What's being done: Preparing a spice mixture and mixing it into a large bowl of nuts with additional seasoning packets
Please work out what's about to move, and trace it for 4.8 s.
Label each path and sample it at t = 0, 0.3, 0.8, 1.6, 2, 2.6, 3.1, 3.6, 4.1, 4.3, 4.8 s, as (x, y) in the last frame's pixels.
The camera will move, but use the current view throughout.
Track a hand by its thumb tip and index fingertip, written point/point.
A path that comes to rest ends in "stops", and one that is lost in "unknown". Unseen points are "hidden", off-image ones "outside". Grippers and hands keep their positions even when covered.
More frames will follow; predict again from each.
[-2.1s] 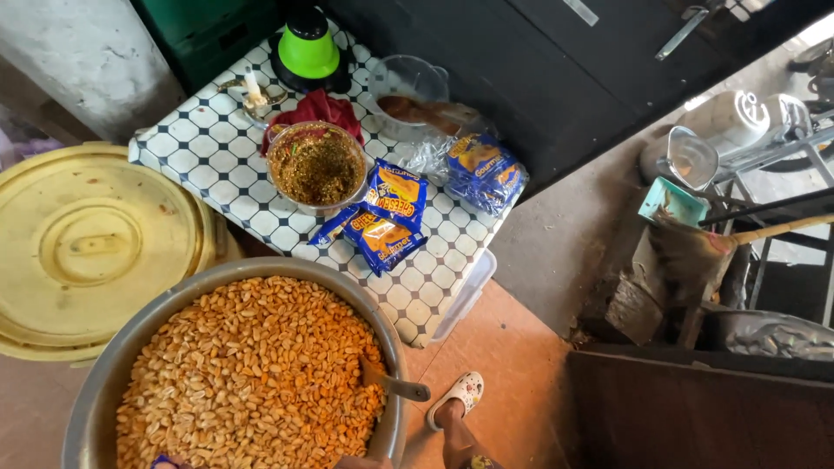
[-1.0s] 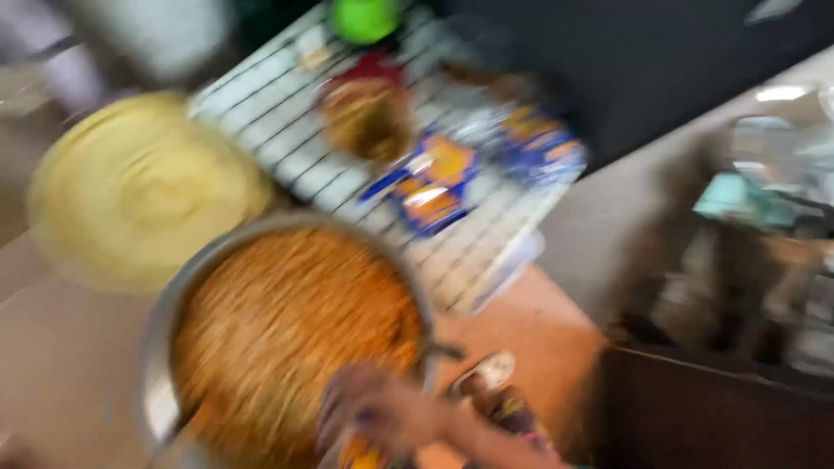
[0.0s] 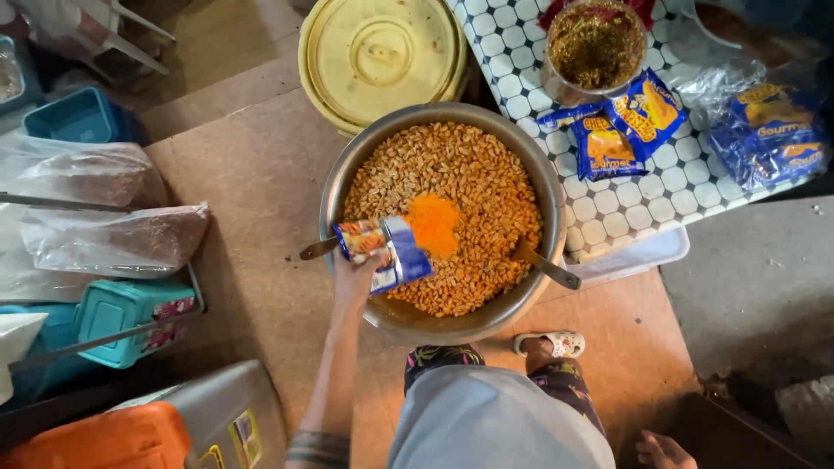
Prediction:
opened blue cheese powder packet: (386, 253) (379, 234) (420, 210) (484, 249) (766, 189) (821, 114) outside outside hidden hidden hidden
wooden spatula with dark handle: (322, 248) (322, 248) (322, 248) (322, 248) (322, 248) (322, 248) (322, 248) (322, 248) (349, 242) (321, 243) (336, 270)
wooden spatula with dark handle: (545, 264) (545, 264) (545, 264) (545, 264) (545, 264) (545, 264) (545, 264) (545, 264) (529, 258) (552, 258) (533, 250)
torn silver and blue foil strip: hidden hidden hidden (454, 287) (569, 262) (630, 264) (654, 159) (631, 154) stops
left hand: (385, 255)/(357, 237) (381, 234)/(356, 212) (418, 211)/(399, 189) (428, 256)/(450, 248) (565, 216)/(585, 212) (628, 215)/(637, 226) (668, 119)/(612, 142) (406, 277)/(389, 267) (345, 253)/(340, 261) (315, 266)/(308, 277) (318, 284)/(316, 298)
right hand: (648, 431)/(641, 432) (636, 412)/(632, 415) (655, 408)/(649, 419) (472, 270)/(487, 280) (757, 233)/(757, 224) (770, 169)/(808, 133) (809, 213)/(817, 211) (595, 234)/(590, 230) (538, 289)/(544, 286) (579, 278)/(579, 281) (558, 263)/(563, 276)

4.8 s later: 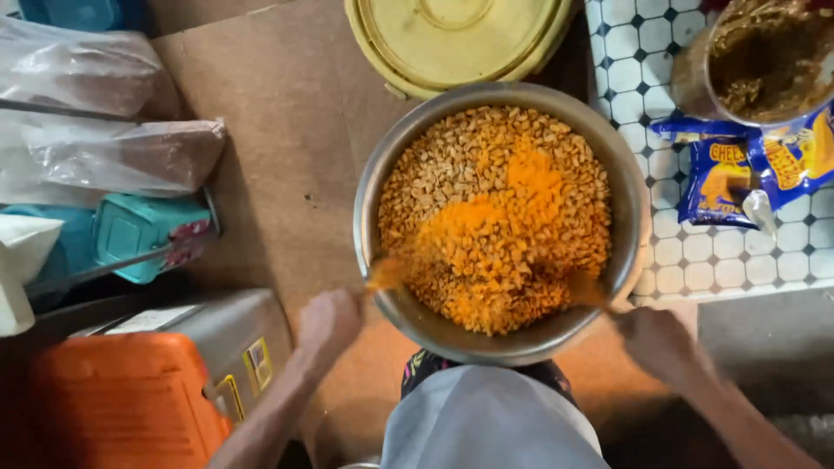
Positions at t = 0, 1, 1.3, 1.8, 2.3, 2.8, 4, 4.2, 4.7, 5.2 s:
wooden spatula with dark handle: (373, 284) (392, 239) (391, 255) (371, 226) (404, 216) (435, 208) (386, 192) (438, 202) (437, 207) (419, 202)
wooden spatula with dark handle: (599, 300) (591, 269) (583, 293) (611, 274) (578, 249) (558, 248) (603, 225) (558, 228) (561, 239) (580, 242)
left hand: (352, 304)/(347, 314) (387, 255)/(377, 260) (382, 271)/(370, 278) (366, 242)/(347, 251) (410, 230)/(404, 230) (430, 223)/(422, 228) (369, 212)/(357, 227) (436, 212)/(426, 212) (424, 227)/(416, 231) (383, 217)/(376, 225)
right hand: (628, 326)/(627, 338) (608, 293)/(612, 286) (608, 315)/(610, 314) (634, 300)/(640, 307) (584, 260)/(583, 253) (559, 255)/(562, 250) (614, 244)/(607, 233) (562, 249)/(571, 248) (571, 255)/(569, 249) (604, 265)/(581, 248)

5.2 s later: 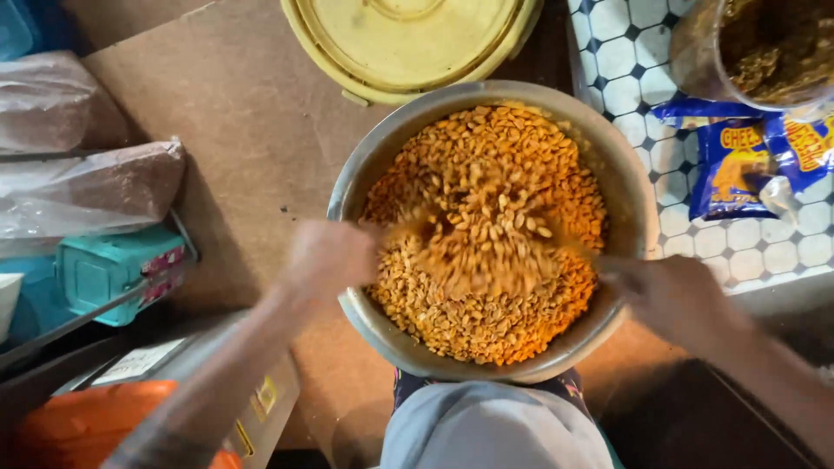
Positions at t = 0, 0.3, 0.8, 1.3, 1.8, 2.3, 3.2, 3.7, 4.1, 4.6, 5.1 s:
wooden spatula with dark handle: (397, 233) (428, 209) (418, 216) (409, 204) (389, 249) (359, 261) (393, 304) (404, 329) (438, 356) (401, 300) (362, 324)
wooden spatula with dark handle: (584, 253) (554, 236) (553, 232) (601, 236) (613, 263) (589, 269) (559, 318) (563, 328) (557, 343) (578, 309) (567, 303)
left hand: (359, 256)/(353, 265) (420, 236)/(416, 241) (395, 238)/(391, 241) (381, 220)/(374, 234) (358, 290)/(353, 288) (341, 315)/(326, 317) (370, 340)/(364, 350) (378, 377)/(385, 382) (436, 372)/(432, 372) (405, 325)/(395, 330) (340, 345)/(344, 369)
right hand: (614, 279)/(585, 259) (562, 263)/(563, 255) (563, 251)/(562, 237) (602, 245)/(635, 277) (657, 323)/(648, 305) (607, 317)/(592, 294) (579, 351)/(607, 355) (573, 378)/(583, 353) (571, 369)/(571, 362) (573, 323)/(588, 333) (613, 335)/(604, 328)

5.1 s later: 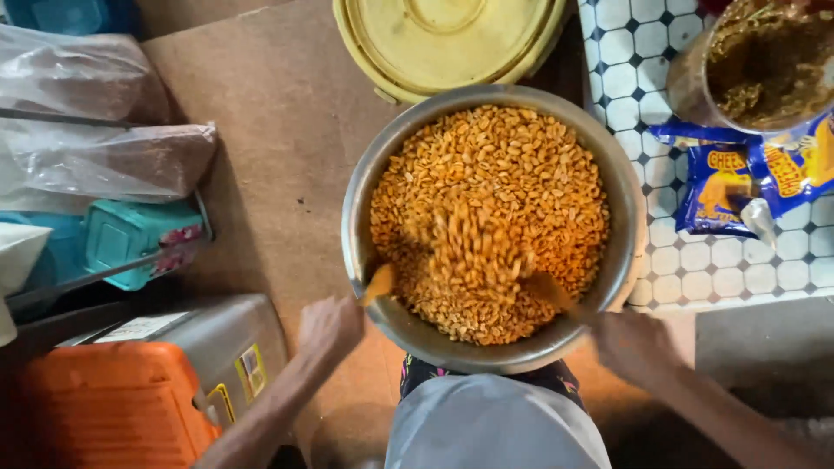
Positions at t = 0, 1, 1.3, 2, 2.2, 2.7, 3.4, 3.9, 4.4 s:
wooden spatula with dark handle: (371, 290) (376, 265) (429, 276) (367, 243) (434, 230) (436, 201) (414, 242) (409, 232) (408, 231)
wooden spatula with dark handle: (563, 300) (628, 284) (552, 278) (611, 273) (563, 249) (570, 228) (555, 277) (550, 259) (560, 252)
left hand: (349, 307)/(349, 328) (360, 287)/(362, 298) (433, 281)/(423, 289) (362, 263)/(357, 269) (439, 245)/(429, 253) (430, 229)/(420, 224) (399, 248)/(390, 256) (412, 238)/(392, 255) (411, 223)/(388, 241)
right hand: (603, 332)/(596, 326) (641, 307)/(647, 315) (553, 291)/(553, 284) (621, 292)/(614, 293) (559, 259)/(556, 258) (566, 249)/(570, 258) (571, 290)/(572, 284) (570, 276)/(567, 270) (571, 254)/(552, 244)

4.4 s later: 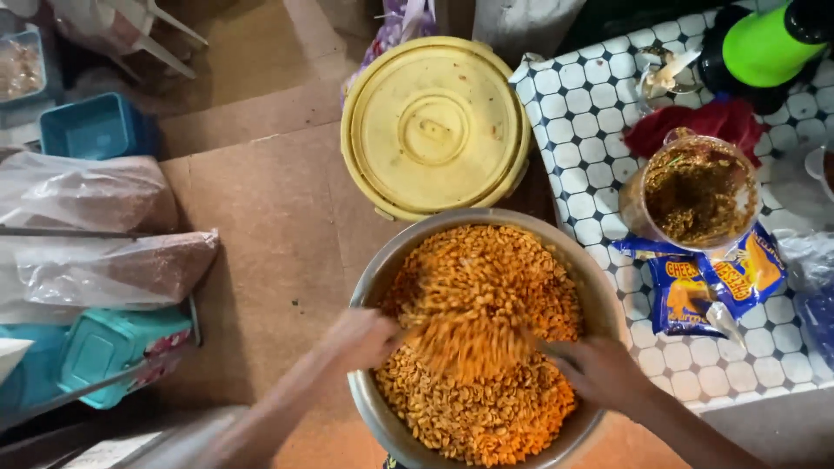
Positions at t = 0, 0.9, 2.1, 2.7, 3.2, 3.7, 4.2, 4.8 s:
wooden spatula with dark handle: (405, 335) (432, 293) (366, 350) (388, 375) (402, 386) (419, 409) (437, 430) (444, 441)
wooden spatula with dark handle: (547, 348) (541, 315) (594, 385) (566, 413) (546, 410) (535, 430) (525, 433) (505, 432)
left hand: (408, 328)/(386, 346) (416, 321)/(408, 318) (355, 375)/(352, 385) (394, 395)/(393, 403) (403, 415)/(401, 425) (420, 434)/(412, 448) (445, 432)/(427, 458) (450, 444)/outside
right hand: (557, 350)/(539, 341) (546, 331)/(549, 328) (608, 407)/(607, 401) (575, 419)/(561, 400) (561, 431)/(540, 404) (544, 459)/(529, 431) (528, 445)/(523, 428) (518, 453)/(515, 447)

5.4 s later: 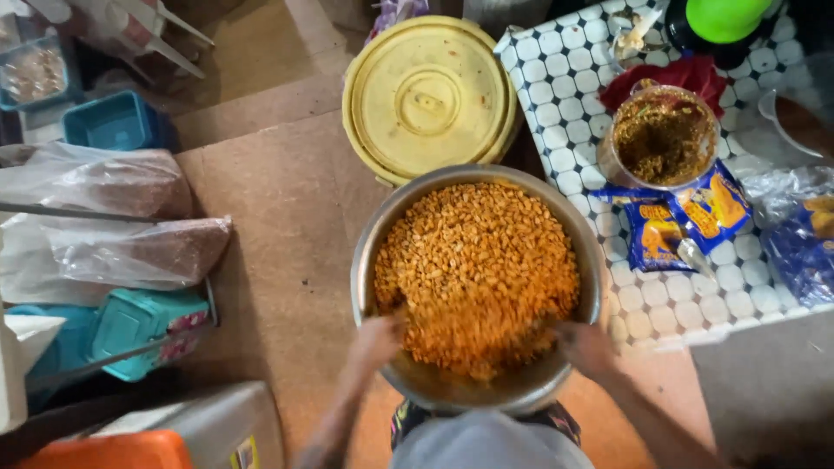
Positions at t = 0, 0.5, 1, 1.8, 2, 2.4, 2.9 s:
wooden spatula with dark handle: (400, 320) (383, 339) (464, 285) (395, 340) (424, 332) (392, 345) (392, 328)
wooden spatula with dark handle: (554, 331) (570, 351) (534, 294) (563, 365) (521, 354) (567, 355) (562, 340)
left hand: (397, 336)/(397, 340) (369, 368)/(367, 373) (445, 306)/(443, 310) (392, 357)/(390, 365) (428, 342)/(426, 346) (382, 355)/(377, 368) (387, 346)/(383, 352)
right hand: (561, 337)/(556, 331) (588, 375)/(583, 369) (545, 323)/(549, 328) (580, 381)/(592, 385) (519, 358)/(528, 363) (577, 365)/(574, 366) (570, 354)/(568, 351)

